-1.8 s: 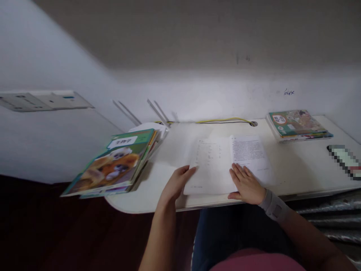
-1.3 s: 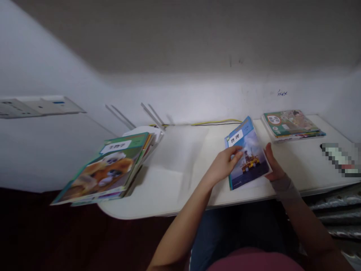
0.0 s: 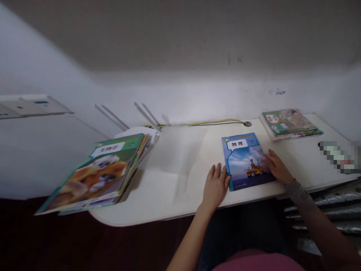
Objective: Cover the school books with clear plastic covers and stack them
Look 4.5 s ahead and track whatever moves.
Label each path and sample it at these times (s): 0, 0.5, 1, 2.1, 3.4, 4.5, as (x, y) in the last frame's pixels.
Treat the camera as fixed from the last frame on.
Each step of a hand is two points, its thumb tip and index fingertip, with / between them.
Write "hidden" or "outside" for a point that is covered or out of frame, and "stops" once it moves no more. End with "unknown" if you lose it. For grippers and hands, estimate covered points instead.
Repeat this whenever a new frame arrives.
blue physics textbook: (246, 162) (247, 162) (241, 163) (239, 164) stops
left hand: (229, 177)/(226, 167) (230, 179)/(228, 167) (204, 176)/(197, 165) (209, 181)/(200, 169) (205, 183)/(204, 171) (222, 185)/(223, 170)
right hand: (265, 160)/(262, 156) (244, 169)/(236, 157) (216, 178)/(214, 165) (218, 141)/(220, 134) (252, 146)/(250, 139) (310, 156)/(307, 148)

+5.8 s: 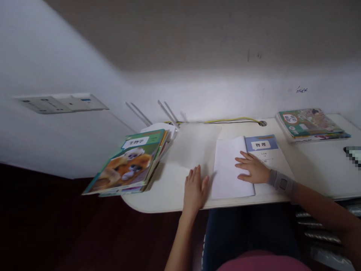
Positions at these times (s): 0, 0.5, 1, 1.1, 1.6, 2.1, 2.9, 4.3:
left hand: (205, 178)/(200, 166) (207, 178)/(201, 167) (207, 179)/(200, 168) (207, 179)/(200, 168) (207, 179)/(200, 168) (200, 178)/(195, 168) (203, 180)/(200, 171) (198, 181)/(195, 172)
right hand: (239, 178)/(235, 167) (235, 158)/(238, 144) (231, 156)/(236, 140) (230, 156)/(235, 140) (232, 155)/(237, 142) (229, 172)/(236, 154) (236, 179)/(236, 160) (229, 160)/(238, 144)

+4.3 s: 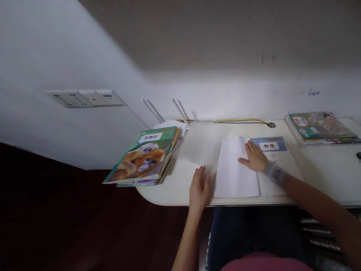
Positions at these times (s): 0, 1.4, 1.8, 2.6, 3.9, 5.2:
blue physics textbook: (256, 167) (257, 167) (257, 167) (257, 167) (273, 167) (259, 174)
clear plastic book cover: (249, 169) (250, 168) (250, 168) (250, 169) (273, 167) (260, 172)
left hand: (208, 177)/(205, 168) (200, 176)/(203, 170) (200, 176)/(204, 171) (201, 176)/(201, 170) (267, 145)/(259, 137) (237, 145)/(236, 143)
right hand: (238, 159)/(246, 144) (238, 164)/(237, 150) (233, 146)/(235, 136) (237, 187)/(242, 164) (302, 178)/(301, 175) (287, 153)/(286, 153)

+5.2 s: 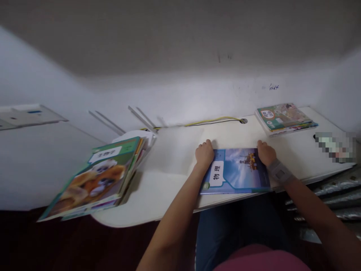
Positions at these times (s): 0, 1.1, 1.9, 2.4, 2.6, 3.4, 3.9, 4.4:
blue physics textbook: (236, 171) (234, 171) (234, 168) (231, 168) (231, 168) (234, 168) (234, 169) (239, 190)
clear plastic book cover: (236, 169) (234, 170) (234, 166) (231, 168) (231, 168) (234, 168) (234, 169) (239, 190)
left hand: (210, 146)/(209, 145) (227, 162)/(222, 151) unknown
right hand: (258, 146)/(258, 146) (220, 169)/(217, 155) (240, 151)/(238, 145) (247, 146)/(243, 144) (251, 142)/(248, 141) (248, 141)/(250, 142) (241, 156)/(239, 146) (249, 172)/(245, 159)

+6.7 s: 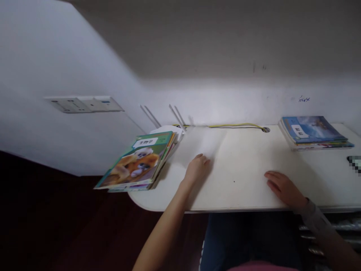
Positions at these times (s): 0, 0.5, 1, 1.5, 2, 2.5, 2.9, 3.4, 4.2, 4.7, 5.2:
green biology textbook with monkeys: (137, 159) (137, 159) (137, 159) (139, 158) (134, 165) (193, 126) (234, 163) (221, 168) (216, 169) (215, 165) (225, 169)
clear plastic book cover: (200, 151) (238, 147) (247, 171) (238, 170) stops
left hand: (207, 161)/(206, 163) (234, 162)/(239, 158) (204, 184)/(204, 178) (161, 159)/(153, 153) (144, 171)/(143, 171) (165, 157)/(162, 143) (216, 168)/(218, 163) (199, 175)/(200, 168) (199, 184)/(191, 178) (231, 188)/(237, 168) (256, 189)/(260, 178)
right hand: (271, 182)/(264, 176) (251, 169)/(262, 153) (278, 189)/(267, 181) (259, 197)/(253, 181) (239, 208)/(234, 191) (250, 185)/(247, 172) (265, 185)/(260, 174) (264, 186)/(260, 175) (240, 202)/(235, 188) (253, 195)/(253, 178) (265, 197)/(264, 181)

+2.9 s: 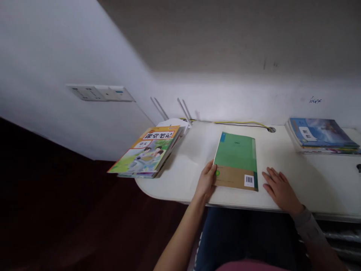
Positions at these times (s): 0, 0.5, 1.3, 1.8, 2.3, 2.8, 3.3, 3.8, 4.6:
green biology textbook with monkeys: (236, 161) (223, 164) (218, 165) (217, 161) (227, 165) (227, 165) (230, 167) stops
clear plastic book cover: (243, 166) (243, 166) (243, 166) (243, 166) (243, 166) (243, 166) (250, 168) (254, 169) (241, 170)
left hand: (218, 163)/(220, 159) (201, 169)/(202, 162) (201, 178)/(193, 171) (231, 185)/(239, 166) (257, 188)/(261, 178) (258, 187)/(262, 179) (265, 191)/(268, 183) (268, 200)/(273, 183) (201, 170)/(197, 159)
right hand: (265, 185)/(262, 174) (265, 186)/(261, 174) (240, 199)/(235, 185) (253, 193)/(254, 177) (264, 197)/(265, 181) (266, 196)/(266, 180) (265, 197)/(268, 177) (270, 195)/(273, 175) (242, 196)/(248, 176)

